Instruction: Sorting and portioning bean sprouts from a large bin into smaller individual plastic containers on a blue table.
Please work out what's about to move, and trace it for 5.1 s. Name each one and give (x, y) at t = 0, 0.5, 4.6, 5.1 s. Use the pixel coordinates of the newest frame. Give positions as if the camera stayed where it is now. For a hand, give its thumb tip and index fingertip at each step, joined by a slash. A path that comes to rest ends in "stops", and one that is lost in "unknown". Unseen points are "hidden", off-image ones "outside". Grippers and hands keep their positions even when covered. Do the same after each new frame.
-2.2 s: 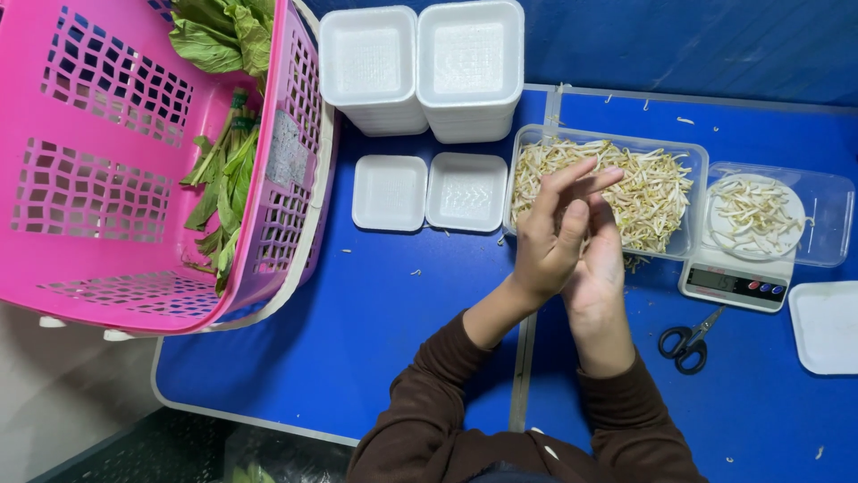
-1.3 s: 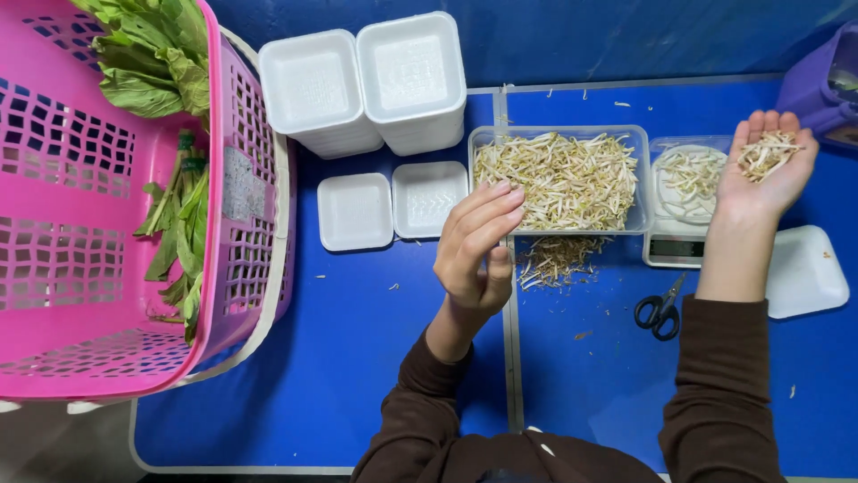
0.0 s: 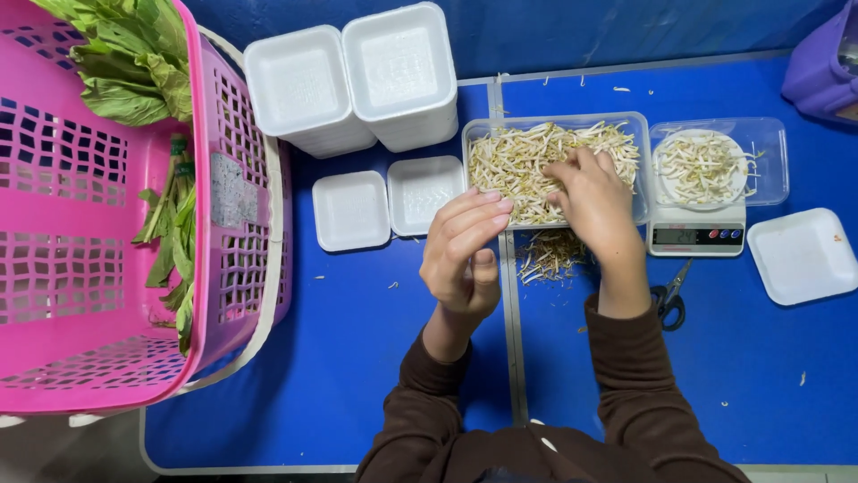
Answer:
clear shallow plastic container: (719, 162) (719, 162) hidden (594, 356)
white square foam tray: (351, 211) (351, 211) (431, 292) (494, 335)
handful of bean sprouts: (702, 165) (702, 165) hidden (587, 369)
left hand: (489, 256)/(510, 219) (496, 257)/(516, 220) (412, 315)/(392, 294) (476, 365)/(442, 311)
right hand: (550, 198)/(547, 177) (575, 160)/(568, 163) unknown

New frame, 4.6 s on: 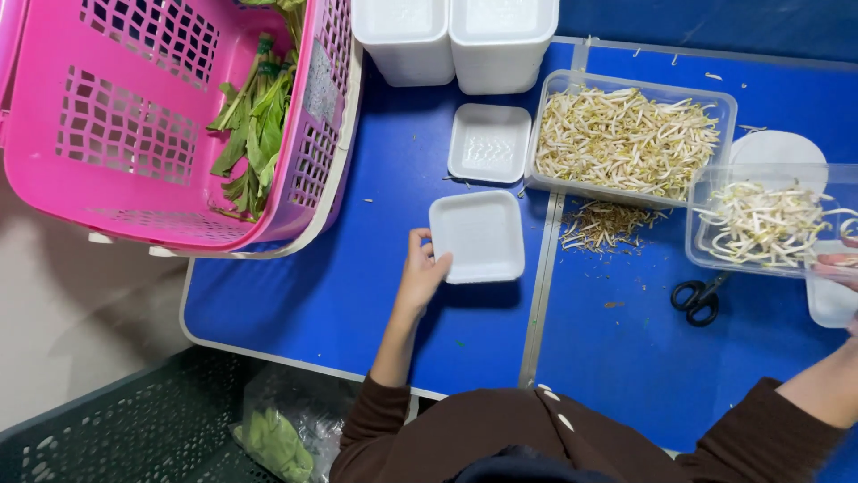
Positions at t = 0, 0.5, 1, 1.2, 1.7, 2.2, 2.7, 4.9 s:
clear shallow plastic container: hidden (650, 289) (626, 291) (624, 290) (610, 288) (598, 289) (528, 298) outside
white square foam tray: (477, 237) (531, 288) (542, 297) (543, 298) (548, 295) (554, 292) (555, 272) (544, 267)
handful of bean sprouts: hidden (640, 295) (618, 295) (615, 293) (591, 295) (576, 299) (563, 265) (547, 265)
left hand: (452, 257)/(437, 234) (505, 316)/(482, 259) (522, 326)/(492, 267) (525, 326)/(495, 268) (533, 321)/(499, 267) (539, 321)/(504, 266) (547, 305)/(506, 255) (526, 297)/(496, 246)

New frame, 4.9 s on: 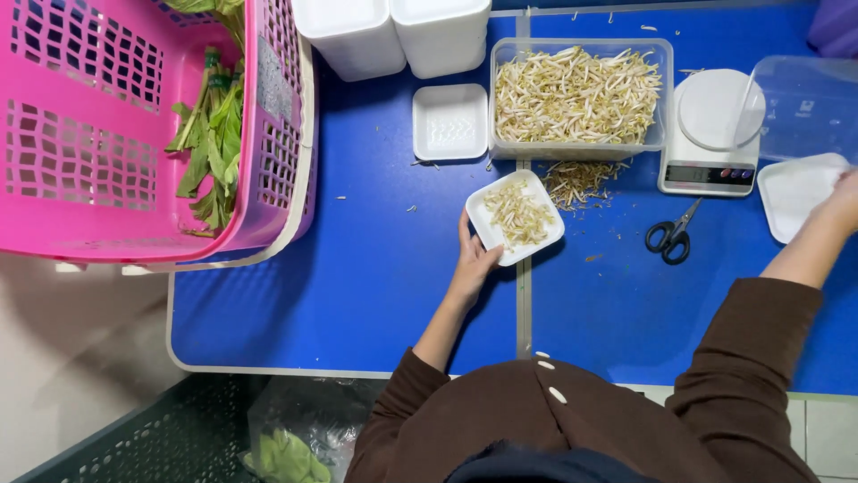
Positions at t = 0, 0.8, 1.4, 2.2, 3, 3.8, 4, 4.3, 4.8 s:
clear shallow plastic container: (802, 110) (735, 89) (734, 90) (721, 107) stops
white square foam tray: (515, 217) (519, 218) (519, 215) (514, 218) (512, 212) (525, 219) (537, 221) (559, 214) (543, 215)
handful of bean sprouts: (517, 215) (521, 215) (521, 213) (516, 216) (514, 210) (527, 218) (540, 218) (562, 213) (547, 212)
left hand: (503, 248)/(466, 207) (503, 247)/(473, 205) (503, 245)/(474, 204) (498, 246)/(468, 204) (495, 243)/(464, 200) (506, 248)/(478, 200) (517, 246)/(493, 196) (535, 242)/(516, 187) (526, 245)/(499, 193)
right hand: outside/(834, 158) (788, 119)/(778, 105) (787, 118)/(775, 105) (531, 332)/(524, 304) (512, 349)/(506, 316) (518, 351)/(512, 322) (519, 381)/(505, 358) (553, 435)/(535, 422) (584, 418)/(589, 429)

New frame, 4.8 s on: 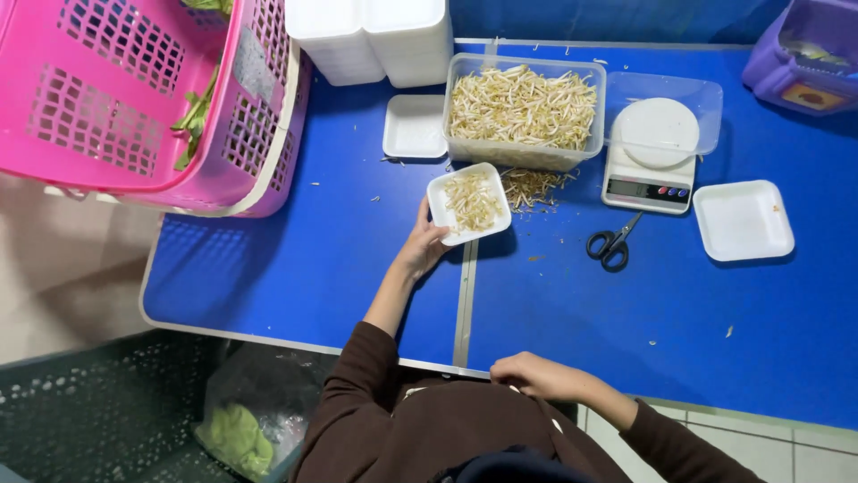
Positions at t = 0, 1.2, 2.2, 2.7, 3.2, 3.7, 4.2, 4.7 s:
white square foam tray: (469, 204) (468, 220) (480, 231) (469, 225) stops
handful of bean sprouts: (472, 201) (469, 217) (470, 231) (464, 222) stops
left hand: (450, 229)/(434, 189) (451, 245)/(432, 208) (456, 254)/(446, 211) (448, 247)/(434, 208) stops
right hand: (504, 388)/(506, 396) (475, 236)/(467, 228) (469, 225)/(468, 219) (474, 233)/(476, 230) (470, 242)/(472, 235) (476, 226)/(478, 221) (485, 232)/(465, 227) (493, 246)/(466, 243)

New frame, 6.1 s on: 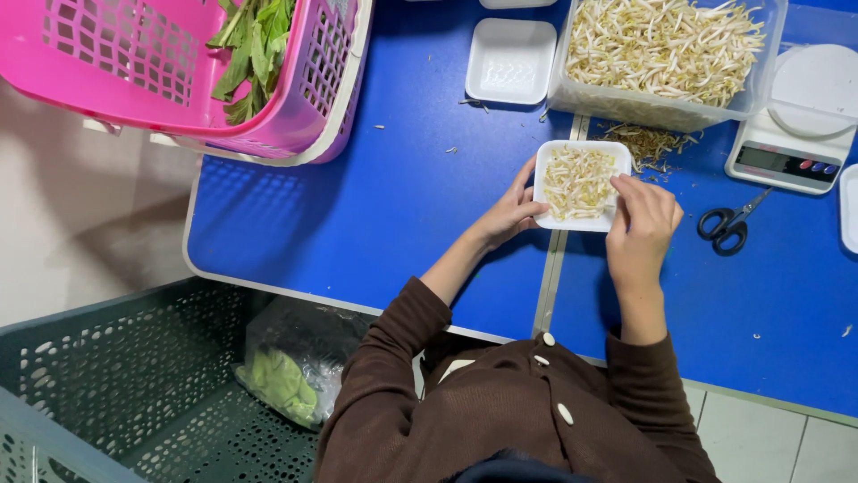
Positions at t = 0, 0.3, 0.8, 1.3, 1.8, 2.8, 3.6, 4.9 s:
white square foam tray: (582, 185) (581, 185) (582, 189) (585, 191) (462, 98) (426, 64) stops
white square foam tray: (511, 60) (511, 60) (511, 60) (511, 60) (511, 60) (511, 60) (511, 60) (501, 40)
handful of bean sprouts: (578, 182) (577, 181) (578, 185) (582, 188) (460, 97) (426, 56) stops
left hand: (550, 209)/(541, 153) (549, 208)/(538, 153) (552, 213)/(543, 156) (551, 211)/(542, 155) (430, 120)/(421, 94) (453, 78)/(435, 46) (475, 68)/(458, 85) (461, 80)/(458, 101)
right hand: (622, 196)/(610, 182) (605, 210)/(585, 196) (629, 205)/(612, 192) (630, 202)/(613, 185) (638, 247)/(628, 232) (622, 258)/(612, 247) (621, 257)/(611, 245) (696, 193)/(687, 183)

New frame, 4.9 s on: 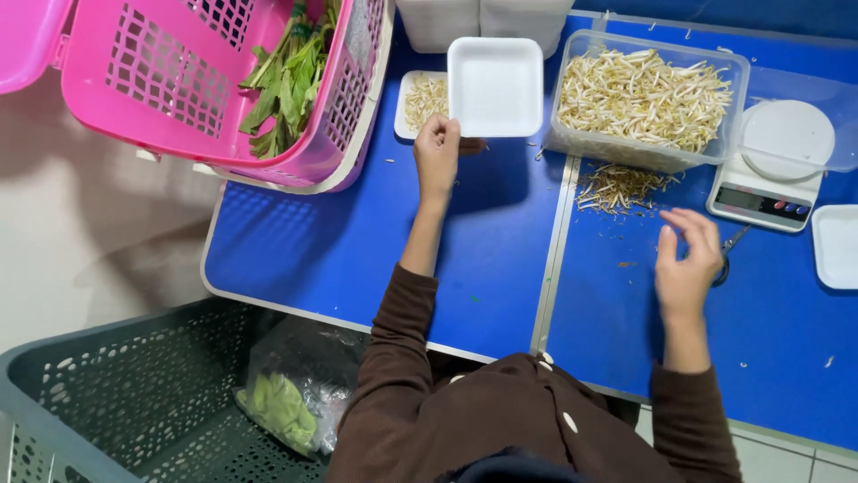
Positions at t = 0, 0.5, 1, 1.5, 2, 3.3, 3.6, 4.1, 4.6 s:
white square foam tray: (495, 87) (496, 81) (504, 113) stops
left hand: (460, 119)/(457, 137) (457, 113)/(458, 124) (466, 126)/(465, 132) (462, 131)/(463, 138) (467, 122)/(469, 139) (571, 155)/(586, 117) stops
right hand: (671, 222)/(662, 212) (677, 161)/(670, 146) (720, 182)/(710, 169) (726, 153)/(715, 142) (695, 155)/(688, 145) (705, 105)/(706, 102) (694, 107)/(698, 105) (702, 109)/(700, 101) (661, 141)/(666, 107)

